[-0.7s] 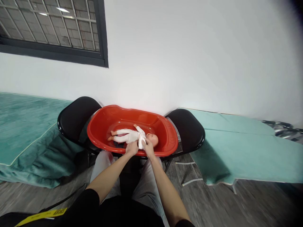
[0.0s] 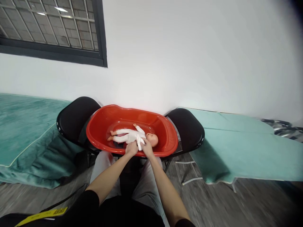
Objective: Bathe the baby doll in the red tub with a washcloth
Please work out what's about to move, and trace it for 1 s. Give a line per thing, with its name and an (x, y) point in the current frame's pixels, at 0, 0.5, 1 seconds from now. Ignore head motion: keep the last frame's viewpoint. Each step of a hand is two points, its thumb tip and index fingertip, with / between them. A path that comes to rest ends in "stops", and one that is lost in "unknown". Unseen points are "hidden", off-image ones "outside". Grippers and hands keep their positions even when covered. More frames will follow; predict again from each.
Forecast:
white washcloth: (141, 142) (142, 143) (149, 139)
right hand: (140, 141)/(140, 138) (142, 142)/(142, 138) (148, 139)/(148, 136)

